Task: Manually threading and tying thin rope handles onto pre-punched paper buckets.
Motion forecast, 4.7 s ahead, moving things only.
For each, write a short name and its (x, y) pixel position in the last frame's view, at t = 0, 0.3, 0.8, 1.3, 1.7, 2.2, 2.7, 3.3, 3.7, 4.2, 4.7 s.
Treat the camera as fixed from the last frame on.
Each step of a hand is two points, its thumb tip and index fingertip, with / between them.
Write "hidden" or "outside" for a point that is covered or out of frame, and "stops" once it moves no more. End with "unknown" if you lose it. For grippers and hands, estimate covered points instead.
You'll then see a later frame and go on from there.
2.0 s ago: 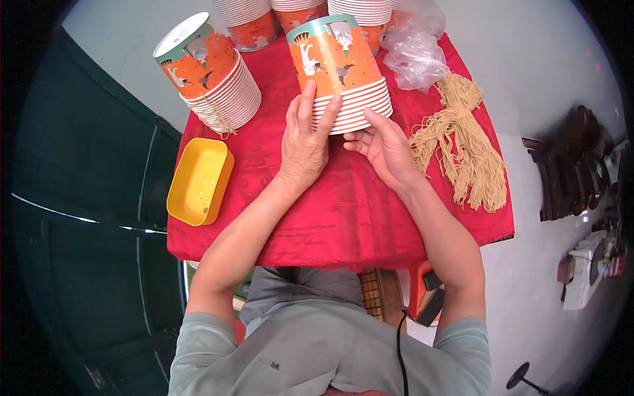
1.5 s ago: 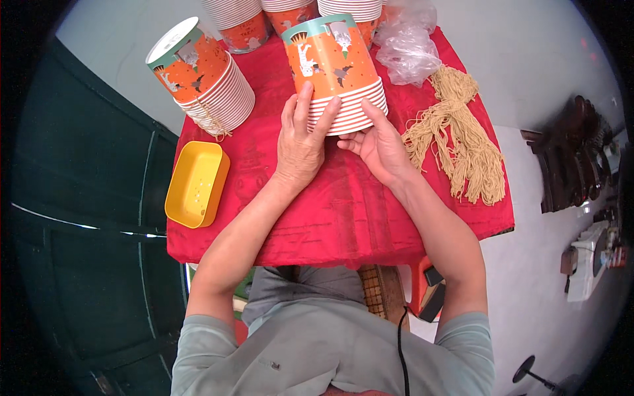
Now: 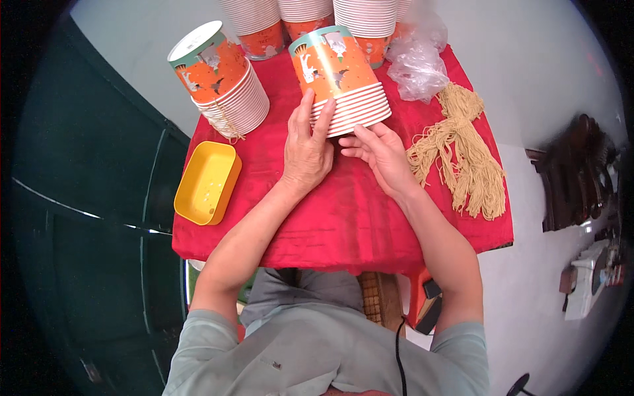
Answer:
short stack of orange paper buckets: (340, 82) (343, 82) (336, 87) (339, 84) (335, 84) (311, 74) (314, 71) (324, 60) (318, 68) stops
orange trick-or-treat paper bucket: hidden hidden hidden hidden hidden (371, 111) (379, 98) (369, 105) (372, 127) (333, 150) (315, 152)
left hand: (321, 137)/(334, 99) (330, 140)/(336, 101) (350, 139)/(337, 99) (358, 138)/(352, 102) (358, 137)/(361, 110) (332, 114)/(323, 88) (339, 110)/(313, 81) (318, 90)/(305, 83) (319, 109)/(334, 111) (329, 185)/(300, 134) (287, 174)/(296, 138)
right hand: (359, 125)/(348, 123) (369, 126)/(359, 124) (373, 131)/(362, 122) (379, 128)/(369, 117) (377, 128)/(368, 121) (379, 126)/(374, 122) (425, 98)/(435, 72) (393, 118)/(396, 106) (400, 136)/(397, 125) (359, 147)/(360, 138) (345, 163)/(346, 147)

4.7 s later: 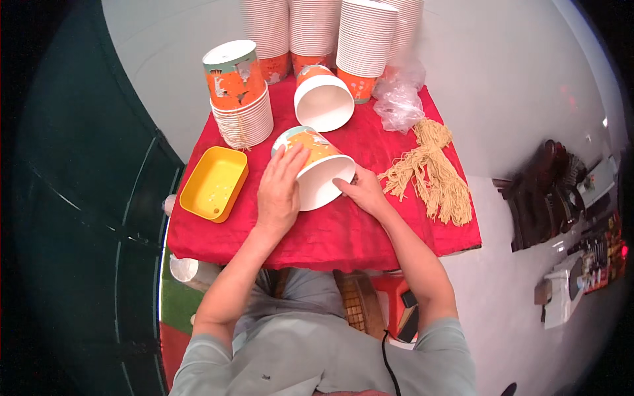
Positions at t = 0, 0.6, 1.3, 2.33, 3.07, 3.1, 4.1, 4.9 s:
left hand: (292, 181)/(306, 150) (286, 198)/(275, 172) (285, 195)/(276, 169) (274, 190)/(270, 166) (316, 208)/(311, 184) (320, 210)/(315, 186) (308, 206)/(296, 176) (320, 209)/(308, 177)
right hand: (336, 179)/(336, 167) (337, 179)/(338, 165) (340, 173)/(344, 147) (341, 185)/(338, 156) (347, 169)/(344, 167) stops

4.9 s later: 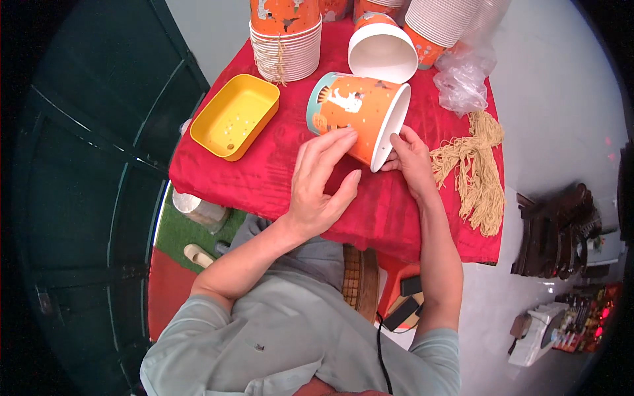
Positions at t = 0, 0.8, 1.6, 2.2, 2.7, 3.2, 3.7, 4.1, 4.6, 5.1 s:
orange trick-or-treat paper bucket: (360, 117) (363, 130) (363, 139) (358, 122) (383, 118) (387, 117) (389, 118) (391, 123) (392, 111) (399, 110)
left hand: (354, 174)/(353, 134) (373, 188)/(372, 138) (371, 197)/(384, 162) (372, 167)/(378, 105) (378, 147)/(384, 104) (382, 146)/(383, 100) (386, 148)/(386, 101) (393, 155)/(395, 107) (410, 148)/(402, 110) (413, 151)/(409, 115)
right hand: (392, 134)/(385, 127) (395, 132)/(394, 119) (392, 136)/(392, 123) (404, 129)/(410, 111) (407, 135)/(398, 138) (414, 131)/(407, 135) (422, 136)/(417, 134) (427, 137)/(422, 134) (448, 123)/(432, 113) (453, 130)/(440, 119)

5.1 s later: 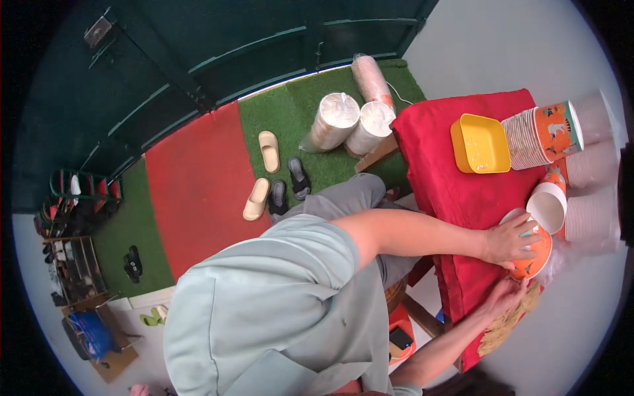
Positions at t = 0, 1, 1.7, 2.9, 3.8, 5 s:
orange trick-or-treat paper bucket: (526, 244) (530, 226) (530, 229) (526, 238) (534, 233) (534, 233)
left hand: (511, 271)/(533, 257) (513, 242)/(538, 223) (507, 235)/(535, 223) (512, 233)/(532, 221) (517, 229)/(535, 229) (477, 266)/(499, 254)
right hand: (527, 281)/(528, 268) (526, 252)/(525, 246) (517, 247)/(521, 243) (522, 246)/(538, 249) (519, 285)/(521, 283) (521, 286)/(521, 286)

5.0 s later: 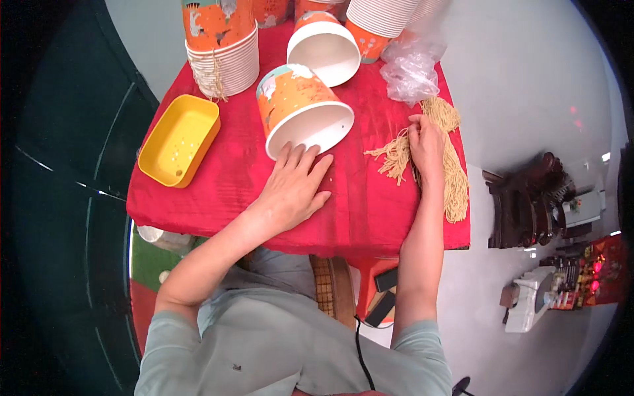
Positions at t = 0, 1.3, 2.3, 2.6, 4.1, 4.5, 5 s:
orange trick-or-treat paper bucket: (302, 112) (302, 112) (302, 112) (294, 103) (322, 90) stops
thin beige rope piece: hidden (336, 153) (338, 161) (354, 156) (323, 127) stops
left hand: (325, 192)/(329, 156) (318, 165)/(328, 168) (321, 150)/(323, 160) (324, 144)/(314, 117) (306, 142)/(297, 111) (306, 142)/(299, 114) (310, 145)/(308, 119)
right hand: (414, 125)/(414, 124) (348, 151)/(348, 148) (333, 155)/(330, 154) (347, 136)/(345, 136) (328, 132)/(334, 130) stops

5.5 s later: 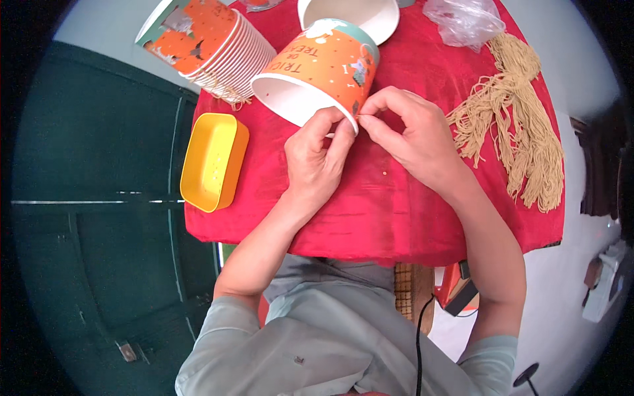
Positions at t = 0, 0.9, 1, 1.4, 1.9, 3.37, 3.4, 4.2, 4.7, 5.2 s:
orange trick-or-treat paper bucket: (318, 76) (316, 70) (316, 71) (314, 70) (310, 65) (300, 70) (299, 70) (311, 73) stops
thin beige rope piece: (358, 117) (337, 122) (340, 123) (332, 125) (340, 116) (372, 106) (372, 105) (364, 104) (370, 107) (368, 110)
left hand: (349, 123)/(349, 117) (329, 128)/(334, 117) (328, 130)/(334, 115) (330, 125)/(332, 103) (331, 111)/(335, 100) (362, 108)/(365, 97) (362, 109)/(365, 98) (357, 103)/(357, 104) (362, 108)/(359, 105) (361, 109)/(356, 103)
right hand: (366, 121)/(374, 115) (349, 128)/(350, 113) (350, 127)/(351, 114) (345, 127)/(350, 118) (349, 121)/(353, 110) (379, 102)/(378, 94) (380, 101)/(379, 95) (372, 113)/(376, 106) (377, 109)/(383, 101) (377, 109)/(383, 100)

